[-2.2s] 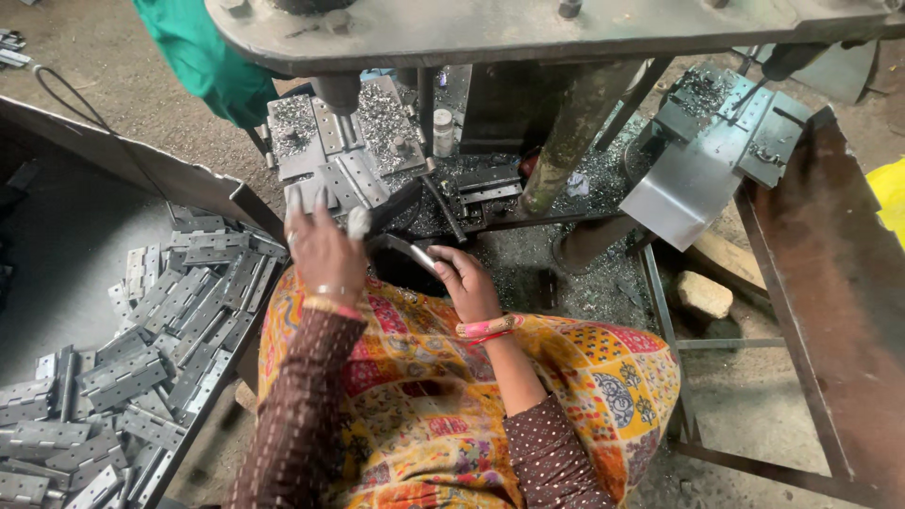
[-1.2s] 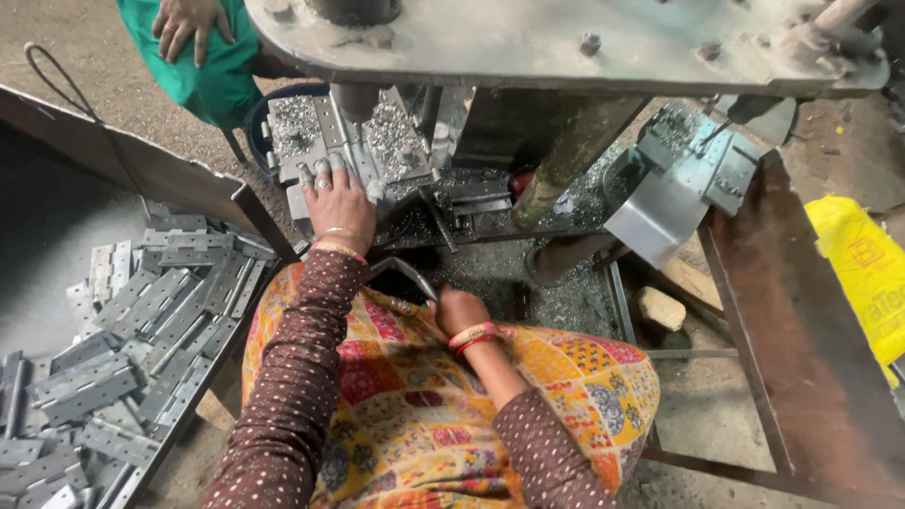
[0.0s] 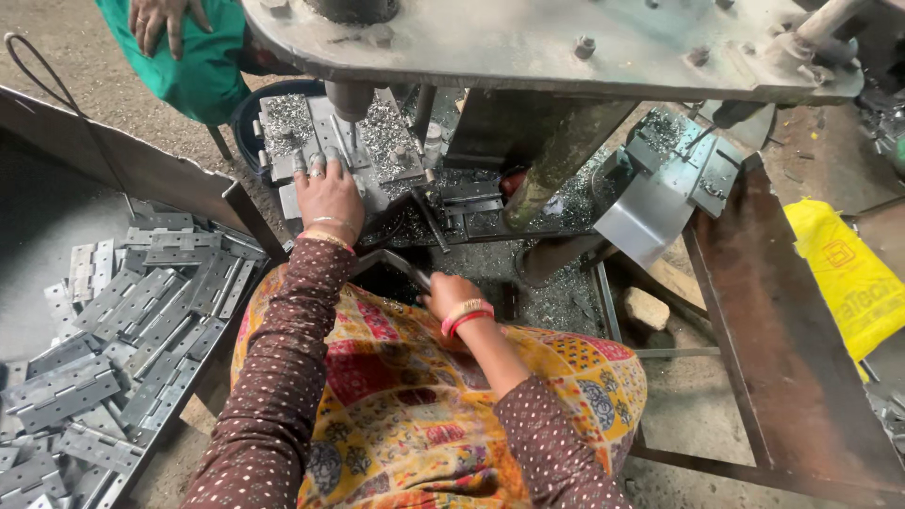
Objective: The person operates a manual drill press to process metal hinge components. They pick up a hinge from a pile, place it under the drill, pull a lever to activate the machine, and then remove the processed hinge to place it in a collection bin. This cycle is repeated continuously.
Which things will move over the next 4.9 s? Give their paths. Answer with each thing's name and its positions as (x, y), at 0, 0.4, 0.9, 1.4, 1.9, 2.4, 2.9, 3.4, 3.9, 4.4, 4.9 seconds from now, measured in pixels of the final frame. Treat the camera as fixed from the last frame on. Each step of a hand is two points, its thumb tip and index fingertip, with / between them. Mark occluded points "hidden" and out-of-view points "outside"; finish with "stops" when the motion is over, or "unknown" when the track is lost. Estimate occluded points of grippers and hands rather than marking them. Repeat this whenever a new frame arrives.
steel hinge: (338, 141) (338, 149) (334, 150) (335, 147) (332, 137) (346, 168) (352, 189) (339, 188) (343, 175) (342, 163) (338, 149)
left hand: (350, 190)/(343, 173) (350, 194)/(342, 180) (351, 194)/(341, 183) (350, 198)/(343, 181) (344, 181)/(337, 165) (366, 216)/(354, 202) (353, 188)/(344, 192) (353, 217)/(326, 190) (351, 210)/(343, 195) (357, 197)/(344, 179) (348, 183)/(338, 169)
right hand: (422, 297)/(437, 290) (423, 304)/(440, 300) (419, 312)/(438, 309) (419, 313)/(439, 310) (417, 302)/(439, 301) (418, 276)/(441, 271) (427, 267)/(441, 261) (417, 289)/(437, 286) (419, 309)/(439, 308) (419, 304)/(438, 303) (424, 301)/(440, 298)

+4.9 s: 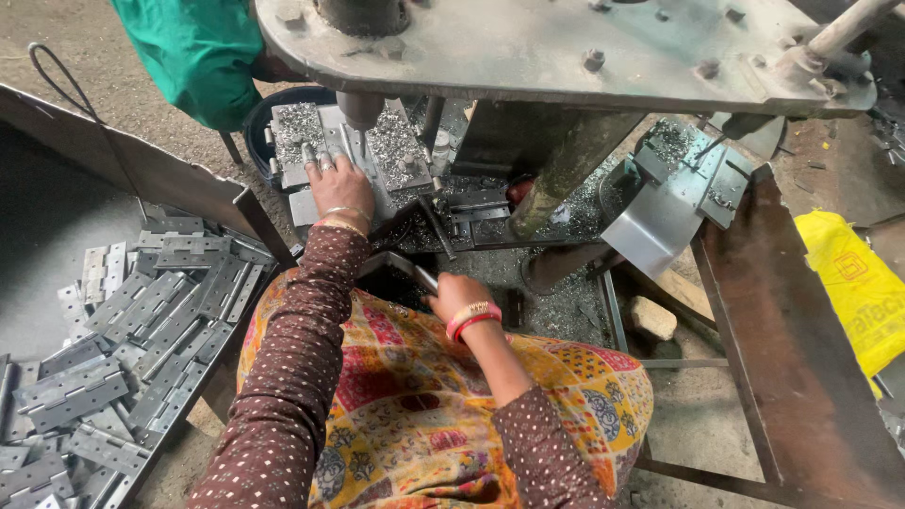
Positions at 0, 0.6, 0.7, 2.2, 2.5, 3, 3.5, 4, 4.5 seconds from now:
steel hinge: (346, 147) (346, 135) (346, 131) (333, 130) stops
steel hinge: hidden hidden hidden (228, 230) (335, 191) (361, 193) (356, 179) (355, 171) (352, 162)
left hand: (356, 181)/(345, 166) (366, 182)/(355, 168) (367, 182)/(358, 166) (204, 258)/(195, 244) (343, 216)/(335, 187) (378, 219)/(363, 200) (363, 210)/(355, 191) stops
right hand: (429, 301)/(445, 297) (432, 306)/(454, 305) (434, 308)/(456, 312) (437, 301)/(461, 295) (433, 302)/(456, 295) (431, 305)/(449, 297) (427, 315)/(447, 318) (429, 311)/(449, 306) (425, 306)/(446, 304)

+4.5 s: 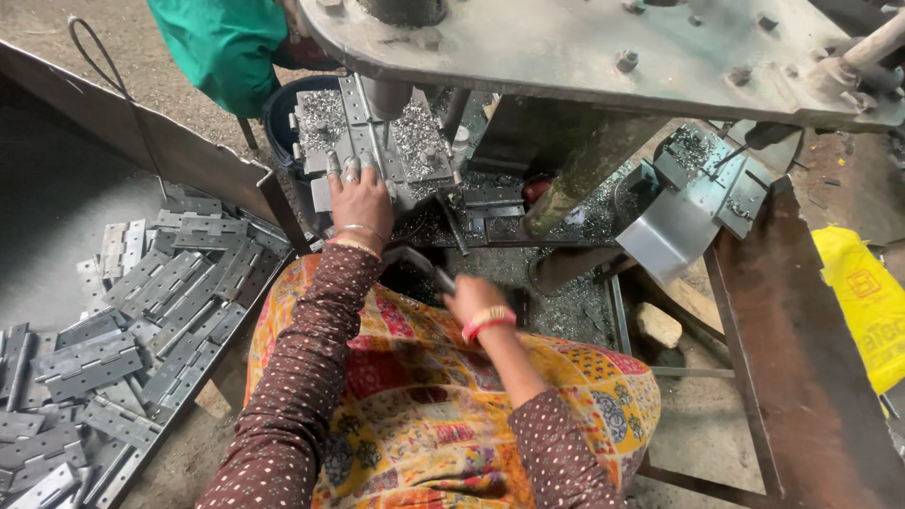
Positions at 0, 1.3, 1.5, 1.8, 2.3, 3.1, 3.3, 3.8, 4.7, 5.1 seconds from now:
steel hinge: (373, 151) (367, 124) (376, 147) (397, 202) (371, 174) (377, 169) (379, 169) (378, 150) stops
left hand: (379, 195)/(374, 177) (377, 172)/(371, 161) (382, 182)/(377, 171) (405, 231)/(399, 216) (388, 203)/(385, 181) (388, 194)/(371, 171) (383, 203)/(373, 181) (383, 187)/(377, 168) (383, 190)/(375, 172) (381, 191)/(376, 177)
right hand: (437, 300)/(457, 300) (435, 315)/(458, 320) (441, 276)/(464, 277) (444, 255)/(467, 252) (442, 259)/(465, 260) (441, 304)/(459, 305) (442, 314)/(459, 319) (443, 295)/(461, 291) (440, 290)/(460, 288) (438, 302)/(459, 304)

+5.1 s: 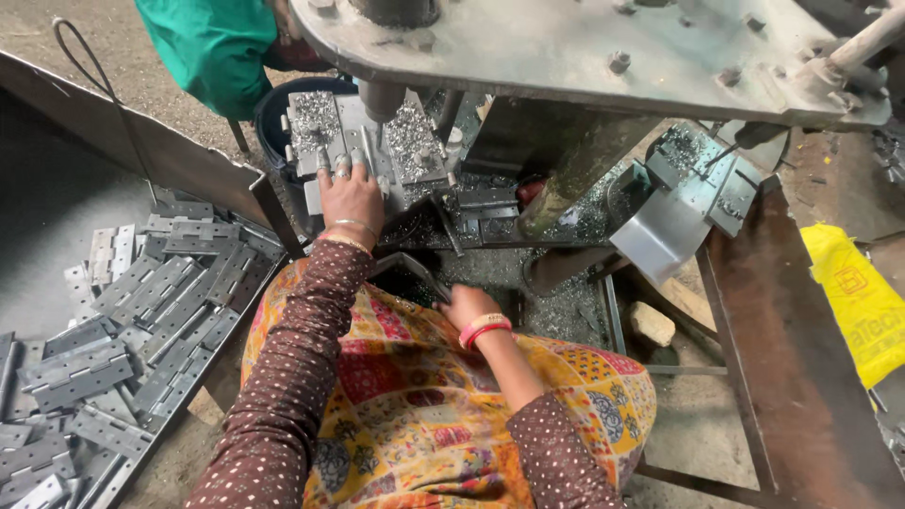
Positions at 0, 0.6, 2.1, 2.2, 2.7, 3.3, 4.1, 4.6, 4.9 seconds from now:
bent metal drill press lever: (421, 271) (422, 267) (442, 260) (442, 258) (439, 266) (432, 265) (431, 265) (431, 267) (430, 277)
steel hinge: (365, 151) (362, 132) (361, 117) (361, 117) (361, 117) (361, 117) (361, 117) (361, 117) hidden
steel hinge: hidden hidden (147, 277) (145, 275) (269, 157) (388, 189) (374, 162) (373, 152) (374, 152)
left hand: (374, 192)/(369, 177) (372, 180)/(365, 166) (180, 288)/(166, 271) (171, 291)/(170, 273) (279, 178)/(269, 159) (396, 220)/(380, 188) (379, 196)/(373, 180) (380, 191)/(373, 174) (376, 190)/(373, 172)
right hand: (435, 302)/(456, 303) (438, 296)/(456, 297) (456, 289)/(484, 286) (455, 288)/(483, 285) (451, 294)/(474, 291) (445, 300)/(463, 295) (442, 294)/(462, 289) (440, 293)/(459, 289) (439, 308)/(460, 311)

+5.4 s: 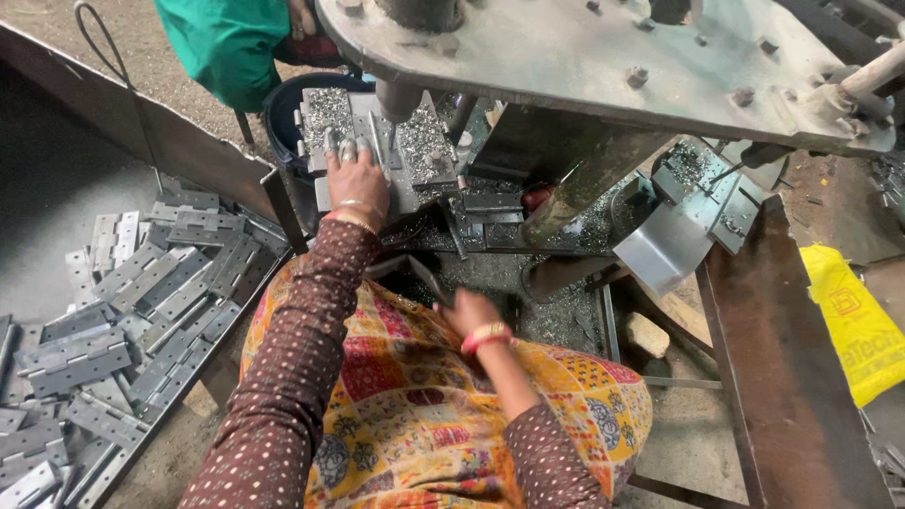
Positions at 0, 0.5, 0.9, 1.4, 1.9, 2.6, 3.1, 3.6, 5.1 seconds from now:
steel hinge: (373, 137) (372, 126) (373, 125) (389, 183) (366, 171) (376, 153) (369, 147) (370, 132) hidden
left hand: (377, 178)/(371, 171) (379, 168)/(370, 155) (376, 173)/(375, 164) (405, 204)/(400, 202) (364, 196)/(348, 166) (380, 190)/(371, 168) (372, 184)/(368, 163) (374, 181)/(369, 167) (249, 270)/(243, 226)
right hand: (436, 305)/(458, 305) (435, 300)/(459, 301) (437, 293)/(458, 292) (433, 281)/(458, 280) (433, 286)/(456, 283) (431, 304)/(449, 307) (428, 307)/(448, 315) (428, 307)/(449, 312) (425, 304)/(437, 298)

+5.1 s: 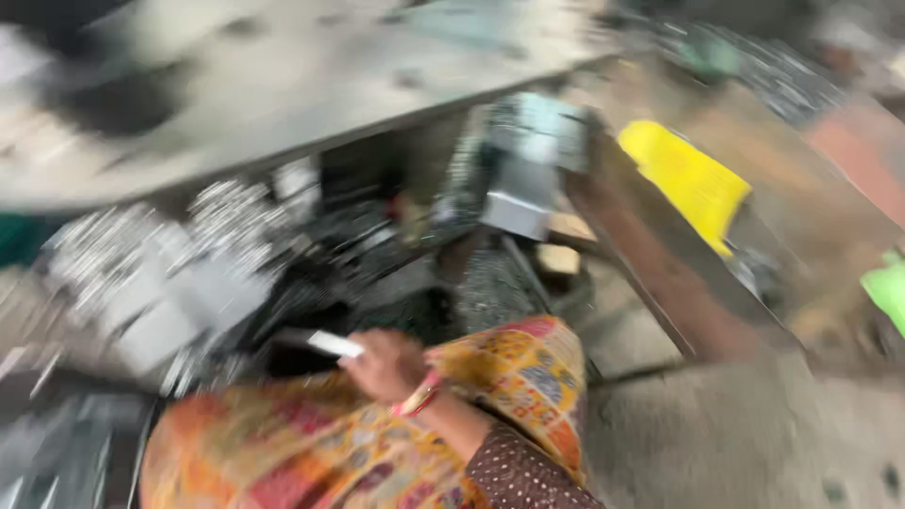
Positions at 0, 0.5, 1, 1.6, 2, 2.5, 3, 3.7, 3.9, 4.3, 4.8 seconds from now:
bent metal drill press lever: (322, 341) (333, 333) (317, 330) (327, 317) (331, 317) (339, 325) (335, 322) (340, 324) (335, 314) (340, 320) (334, 310)
steel hinge: hidden hidden hidden (170, 283) (238, 266) (224, 245) (212, 233) (206, 220) (204, 219) (191, 201) (270, 278)
right hand: (346, 360)/(356, 348) (352, 355)/(365, 343) (332, 358)/(347, 351) (355, 332)/(360, 315) (358, 336)/(375, 326) (361, 347)/(388, 347) (361, 343)/(381, 331) (366, 349)/(390, 340) (357, 339)/(379, 326) (365, 349)/(389, 343) (347, 299)/(361, 284)

